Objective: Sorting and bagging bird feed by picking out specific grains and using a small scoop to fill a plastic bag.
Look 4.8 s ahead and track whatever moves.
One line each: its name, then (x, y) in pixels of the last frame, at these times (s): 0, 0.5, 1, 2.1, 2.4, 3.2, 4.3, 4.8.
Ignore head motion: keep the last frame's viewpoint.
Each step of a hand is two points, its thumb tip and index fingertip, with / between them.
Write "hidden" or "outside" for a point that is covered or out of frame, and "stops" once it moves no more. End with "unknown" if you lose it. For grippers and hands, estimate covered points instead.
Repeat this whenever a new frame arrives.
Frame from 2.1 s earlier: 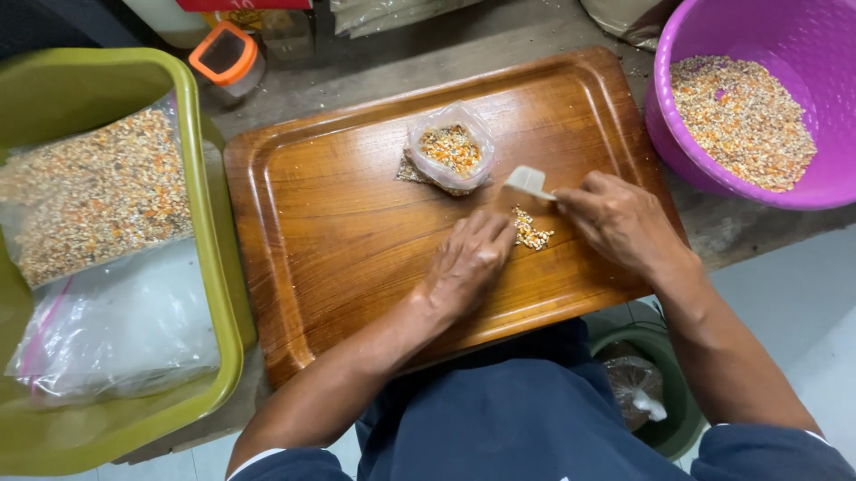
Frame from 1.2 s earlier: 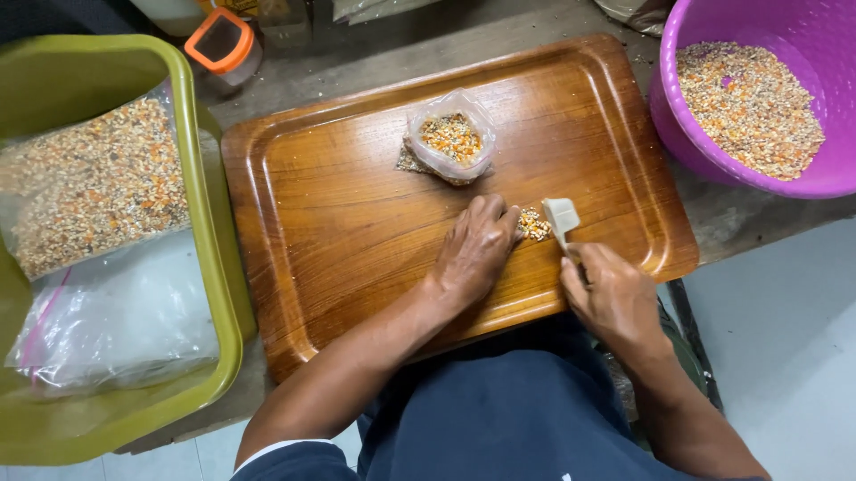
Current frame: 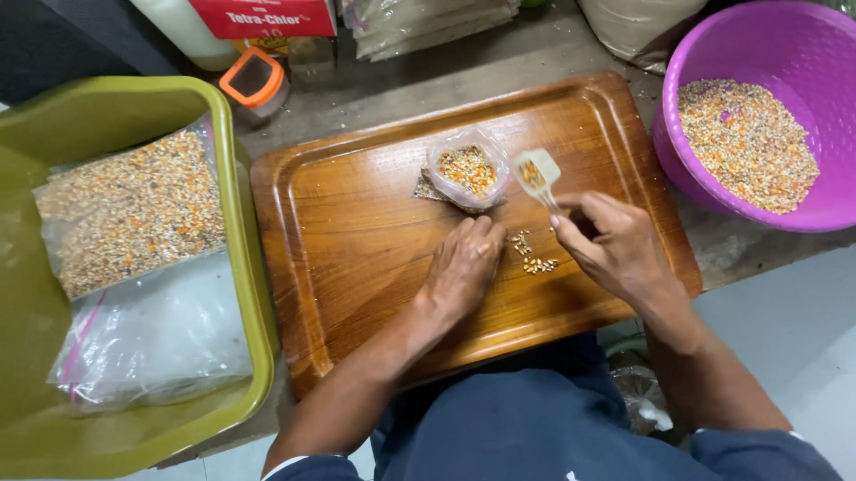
small translucent plastic scoop: (538, 174) (547, 167) (551, 234) (544, 260) (592, 237) (547, 244) (490, 146) (548, 203)
left hand: (496, 245)/(497, 246) (495, 248)/(489, 247) (516, 259)/(514, 257) (510, 246)/(497, 249) (513, 252)/(515, 234) (528, 247)/(523, 250) (490, 232)/(486, 238) (494, 235)/(485, 241)
right hand: (553, 218)/(549, 204) (573, 205)/(572, 196) (584, 261)/(576, 250) (593, 271)/(579, 255) (613, 273)/(615, 267) (549, 282)/(558, 288) (520, 182)/(526, 182) (573, 238)/(577, 229)

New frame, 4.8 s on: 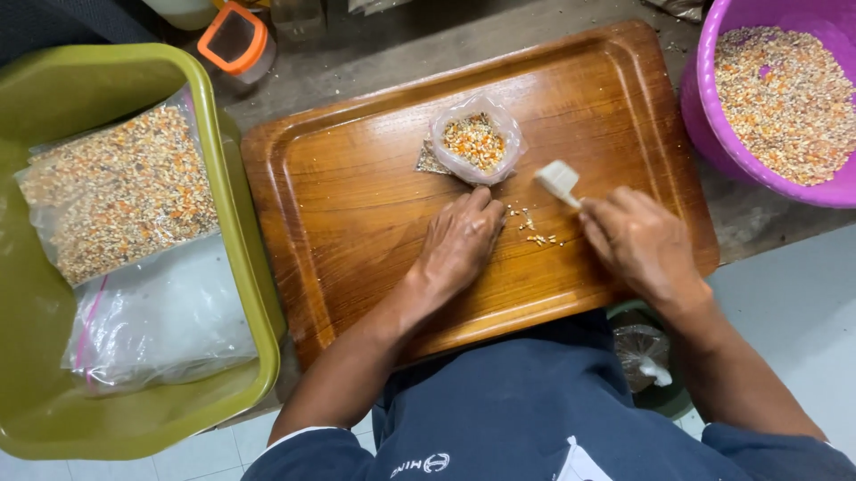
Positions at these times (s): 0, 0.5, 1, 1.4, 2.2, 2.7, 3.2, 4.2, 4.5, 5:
small translucent plastic scoop: (558, 180) (602, 221) (556, 235) (548, 226) (508, 127) (544, 183) (527, 209) (564, 212) (555, 225) (535, 226)
small pile of loose grains: (534, 230) (534, 230) (539, 234) (533, 231) (522, 227) (522, 227) (523, 235) (526, 230) (526, 230) (520, 248)
left hand: (500, 216)/(490, 221) (521, 236)/(518, 232) (529, 243)/(530, 243) (527, 237)/(528, 241) (492, 209)/(491, 209) (486, 225)/(477, 221) (484, 230)/(478, 222) (516, 234)/(504, 232) (520, 238)/(510, 236) (525, 234)/(517, 232)
right hand: (584, 218)/(588, 209) (603, 261)/(607, 247) (555, 279)/(560, 264) (544, 269)/(549, 253) (536, 171)/(530, 155) (577, 210)/(573, 196) (577, 215)/(567, 209) (600, 244)/(589, 225) (562, 270)/(562, 252) (540, 266)/(539, 253)

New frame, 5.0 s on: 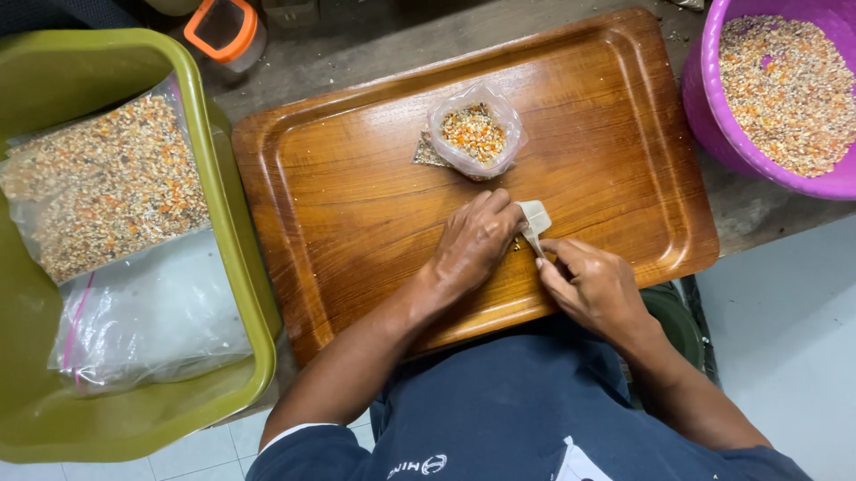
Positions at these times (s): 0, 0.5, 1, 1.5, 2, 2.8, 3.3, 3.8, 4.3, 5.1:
small translucent plastic scoop: (534, 219) (542, 151) (551, 151) (522, 226) (547, 234) (536, 228) (522, 132) (543, 108) (580, 135) (578, 167)
left hand: (523, 227)/(514, 225) (494, 206)/(491, 202) (505, 238)/(478, 224) (508, 241)/(483, 230) (514, 245)/(505, 240) (510, 234)/(516, 237) (491, 210)/(490, 207) (501, 231)/(509, 230) (524, 230)/(527, 227) (518, 202)/(516, 210)
right hand: (539, 261)/(537, 247) (550, 201)/(549, 186) (573, 191)/(570, 177) (573, 236)/(556, 229) (556, 278)/(557, 264) (536, 270)/(535, 258) (534, 182)/(532, 165) (550, 158)/(551, 144) (586, 182)/(584, 173) (588, 207)/(586, 198)

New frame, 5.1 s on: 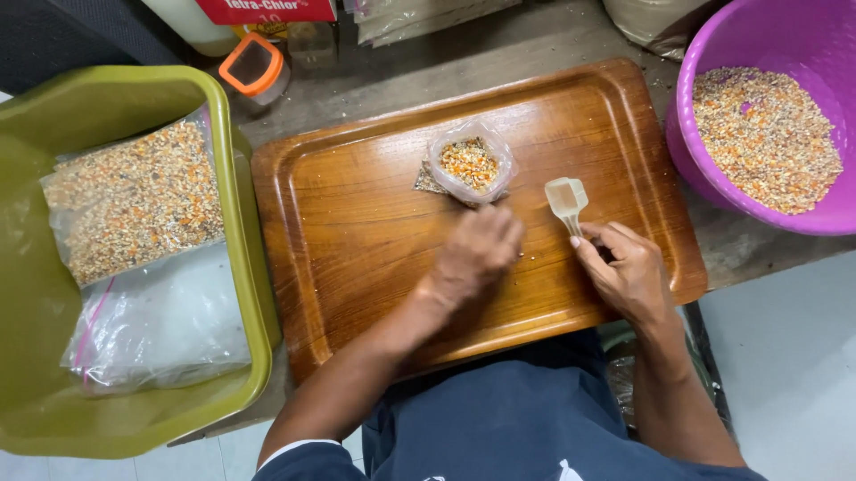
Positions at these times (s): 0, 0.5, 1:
small translucent plastic scoop: (566, 199) (531, 143) (542, 127)
small open plastic bag of bird feed: (468, 163) (481, 172) (502, 179)
left hand: (509, 229)/(508, 236) (455, 165)/(449, 144) (475, 168)/(473, 149)
right hand: (575, 236)/(574, 228) (523, 187)/(534, 168) (544, 167)/(548, 173)

